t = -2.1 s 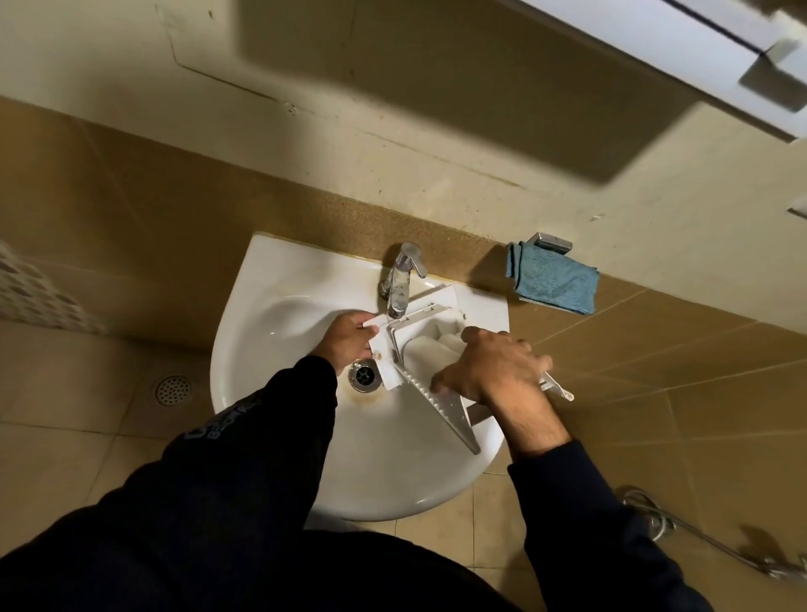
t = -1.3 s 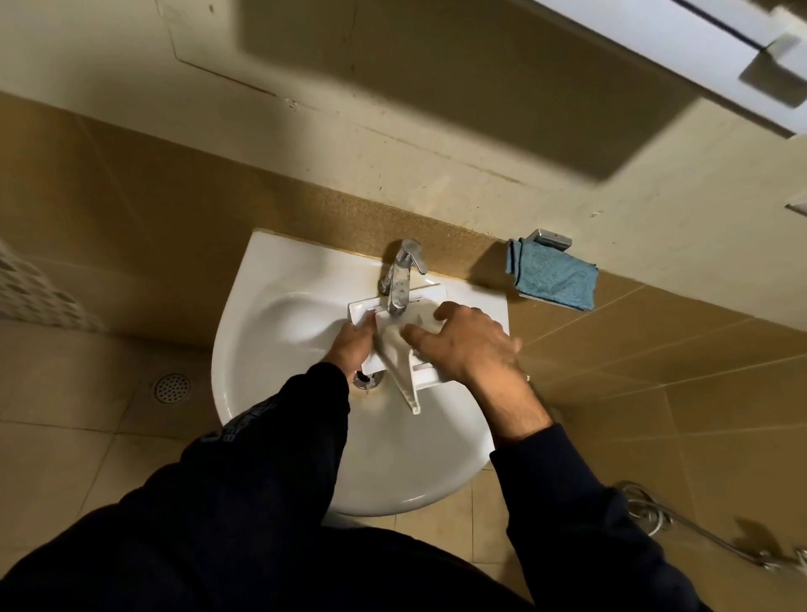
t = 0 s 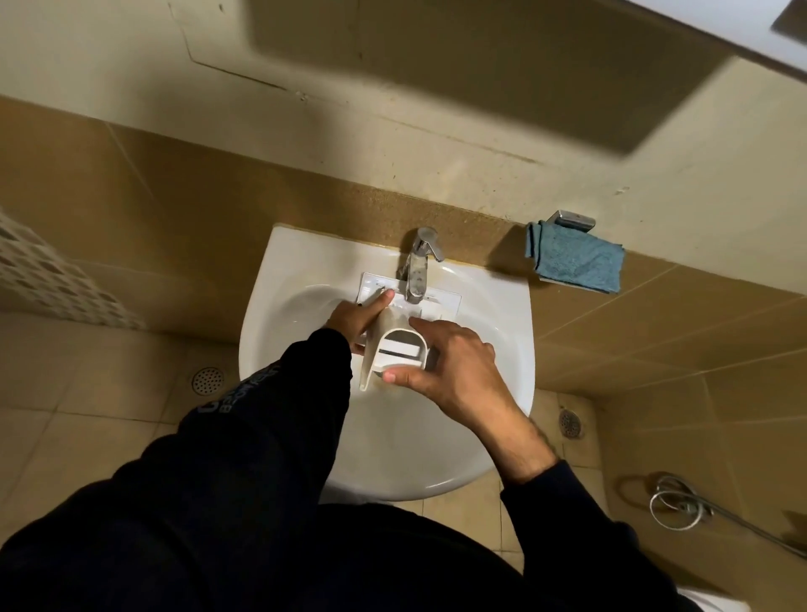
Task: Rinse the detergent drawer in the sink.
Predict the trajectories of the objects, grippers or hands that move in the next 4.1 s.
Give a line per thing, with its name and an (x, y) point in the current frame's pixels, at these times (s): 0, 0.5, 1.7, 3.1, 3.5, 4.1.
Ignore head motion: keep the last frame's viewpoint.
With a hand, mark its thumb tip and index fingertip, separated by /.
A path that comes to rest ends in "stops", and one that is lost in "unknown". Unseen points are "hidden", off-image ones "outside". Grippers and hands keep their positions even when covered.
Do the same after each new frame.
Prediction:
white detergent drawer: (396, 337) (405, 344) (371, 366) (413, 332) stops
left hand: (395, 291)/(386, 322) (392, 287)/(378, 322) (347, 295)/(319, 296) (376, 309)/(347, 328) (374, 301)/(346, 320) (367, 305)/(343, 316)
right hand: (381, 370)/(405, 322) (419, 318)/(429, 317) (389, 340)/(388, 354) (394, 340)/(425, 305) (392, 348)/(428, 300) (389, 361)/(439, 311)

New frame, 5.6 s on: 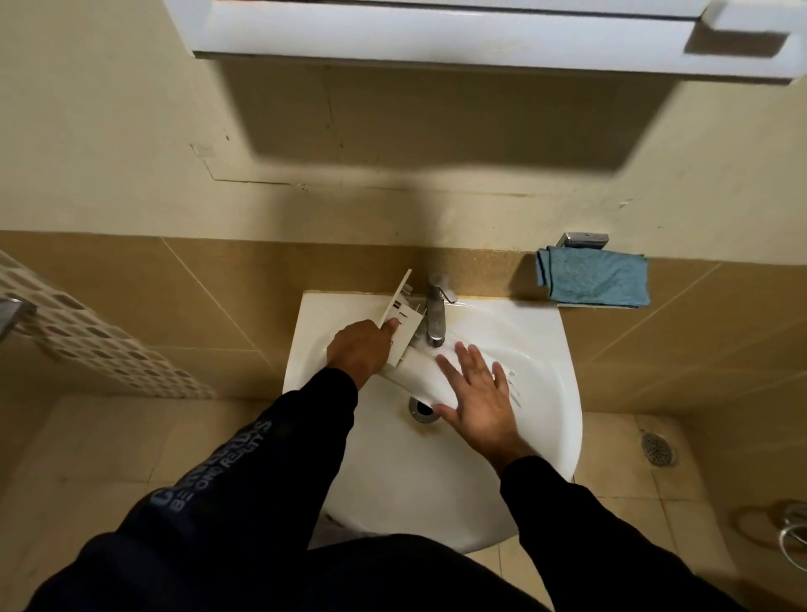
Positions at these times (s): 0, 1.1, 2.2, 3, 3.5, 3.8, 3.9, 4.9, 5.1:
white detergent drawer: (439, 370) (398, 354) (450, 396) (406, 419) (462, 400) (458, 397) (455, 396) (422, 377) (415, 375)
left hand: (393, 317)/(371, 341) (332, 330)/(320, 354) (343, 364)/(339, 431) (370, 358)/(362, 375) (407, 373)/(422, 389) (405, 374)/(417, 390) (407, 375)/(404, 389) (392, 332)/(366, 338) (383, 328)/(358, 331)
right hand: (436, 402)/(441, 353) (426, 390)/(475, 358) (467, 351)/(495, 361) (397, 382)/(410, 367) (453, 378)/(460, 344) (456, 373)/(457, 342) (448, 372)/(459, 339) (433, 371)/(453, 352) (421, 371)/(438, 358)

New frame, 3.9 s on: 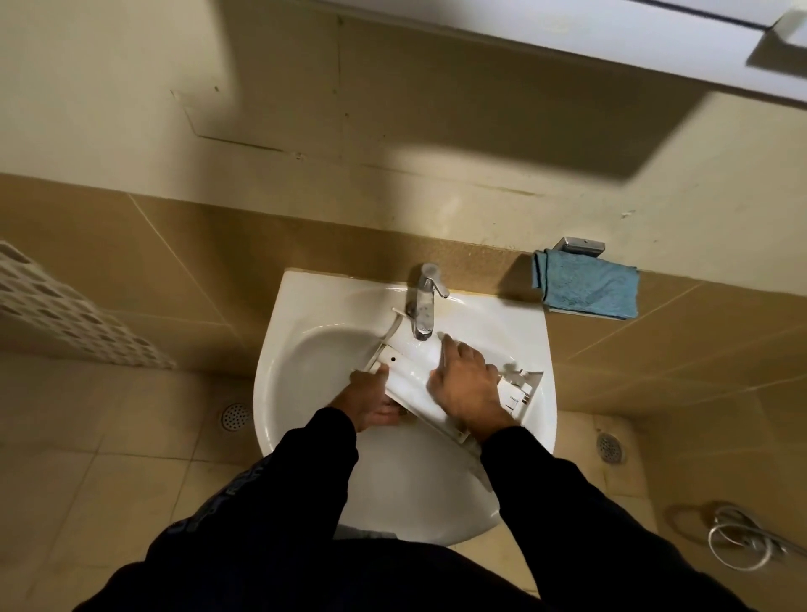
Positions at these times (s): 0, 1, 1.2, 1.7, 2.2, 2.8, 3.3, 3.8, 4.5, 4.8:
white detergent drawer: (436, 391) (405, 370) (398, 367) (399, 361) (403, 366) (435, 399) (462, 409) (432, 381) (415, 361) (406, 378)
left hand: (389, 367)/(384, 380) (378, 321)/(350, 324) (369, 316)/(342, 316) (378, 306)/(355, 303) (381, 321)/(357, 320) (400, 347)/(378, 344) (418, 356)/(422, 351) (364, 316)/(379, 352) (361, 334)/(365, 337) (337, 329)/(353, 332)
right hand: (432, 367)/(446, 334) (416, 364)/(439, 347) (405, 363)/(422, 351) (413, 381)/(438, 346) (411, 366)/(421, 343) (436, 417)/(442, 347) (463, 425)/(482, 380) (454, 411)/(449, 354) (425, 391)/(430, 350) (426, 308)/(448, 290)

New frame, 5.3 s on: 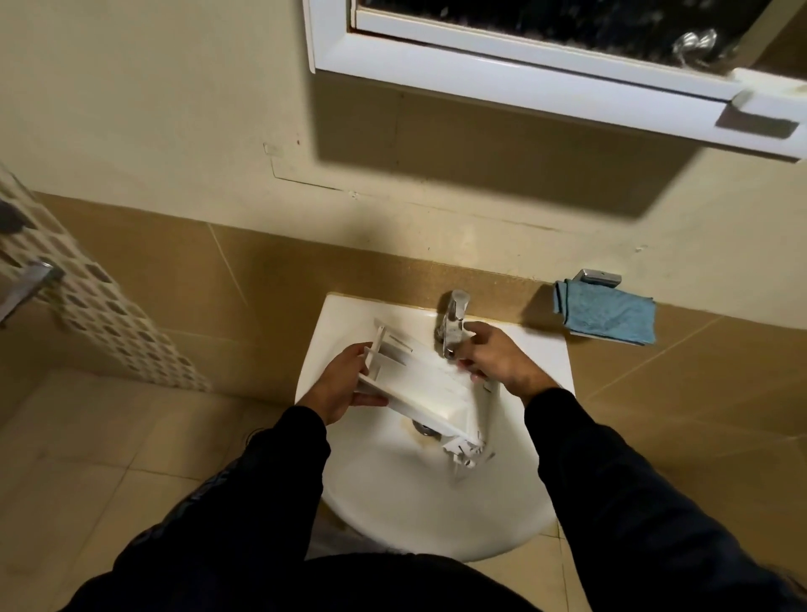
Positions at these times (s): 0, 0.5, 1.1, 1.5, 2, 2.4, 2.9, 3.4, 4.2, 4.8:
white detergent drawer: (429, 391) (426, 399) (485, 424) (519, 424) (525, 379) (569, 300) (722, 126) outside (780, 18) outside
left hand: (364, 355)/(378, 349) (358, 389)/(372, 368) (383, 395)/(372, 381) (395, 384)/(394, 381) (457, 359)/(450, 330) (507, 325)/(497, 305) (588, 207)/(552, 176) (635, 156)/(647, 38) (612, 127)/(613, 19) (670, 31)/outside
right hand: (451, 353)/(453, 339) (456, 424)/(432, 457) (516, 471)/(501, 456) (556, 467)/(550, 450) (592, 404)/(579, 396) (692, 286)/(669, 301) outside unknown

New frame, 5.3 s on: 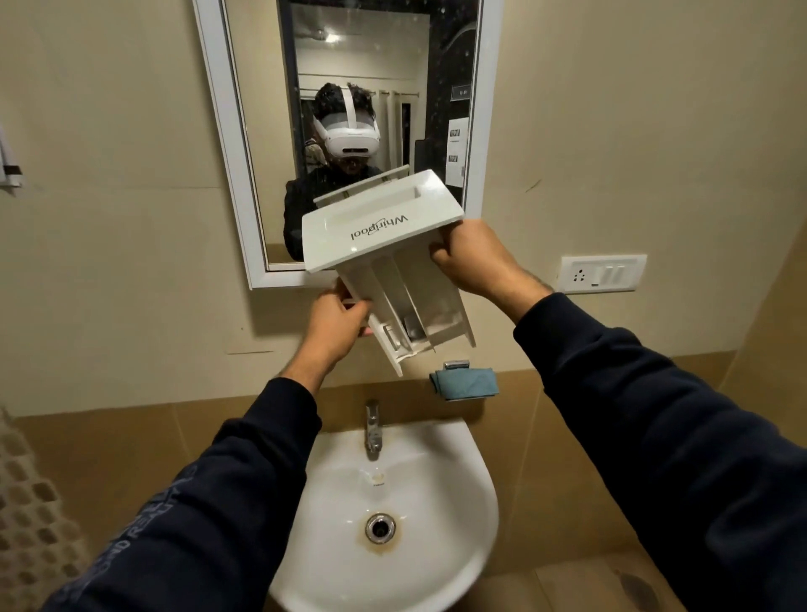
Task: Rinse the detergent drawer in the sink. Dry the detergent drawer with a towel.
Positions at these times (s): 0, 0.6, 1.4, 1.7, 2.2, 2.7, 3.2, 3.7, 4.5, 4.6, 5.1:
white detergent drawer: (397, 274) (356, 383) (342, 424) (338, 430) (352, 433) (311, 487) outside hidden hidden hidden hidden
blue towel: (464, 382) (464, 382) (464, 382) (455, 376) (467, 378) (426, 389) outside hidden hidden hidden hidden
left hand: (367, 302)/(365, 286) (346, 420)/(348, 404) (335, 455)/(331, 442) (336, 461)/(330, 451) (346, 468)/(341, 463) (297, 525)/(294, 526) outside unknown
right hand: (438, 240)/(438, 240) (369, 338)/(375, 345) (352, 381)/(352, 380) (447, 367)/(445, 369) (472, 375)/(469, 370) (415, 386)/(426, 386) outside unknown

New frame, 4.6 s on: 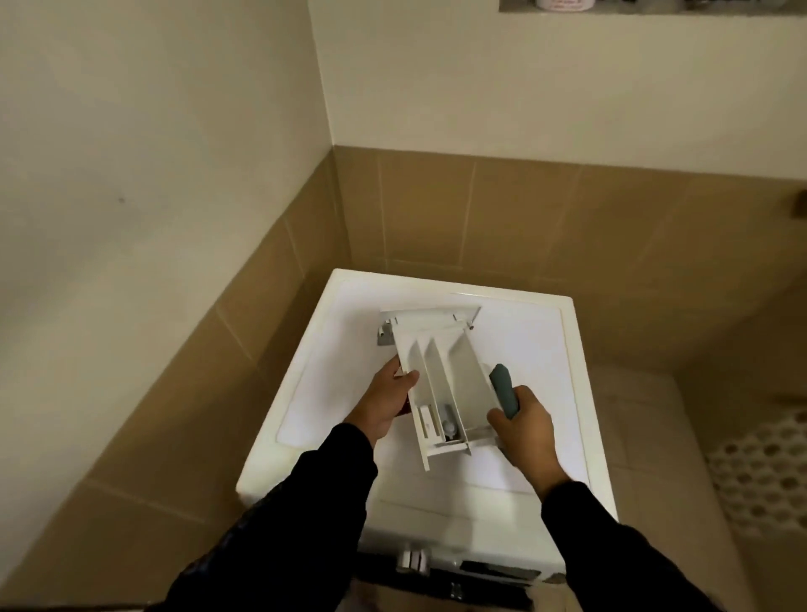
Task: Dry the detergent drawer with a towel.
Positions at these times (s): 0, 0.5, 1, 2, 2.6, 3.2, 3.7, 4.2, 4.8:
white detergent drawer: (441, 379) (420, 374) (412, 375) (423, 377) stops
blue towel: (503, 394) (463, 390) (420, 316) (378, 318) (383, 319) (409, 321) (437, 324) (461, 328) (431, 309)
left hand: (417, 373)/(422, 358) (401, 370)/(410, 349) (427, 314)/(435, 337) (396, 348)/(389, 347) (397, 353)/(392, 358) stops
right hand: (495, 416)/(506, 415) (468, 402)/(478, 416) (436, 346)/(440, 340) (383, 320)/(386, 306) (390, 308)/(388, 310) (417, 311)/(415, 309) (446, 314)/(442, 317) (471, 314)/(466, 316) (453, 327)/(450, 310)

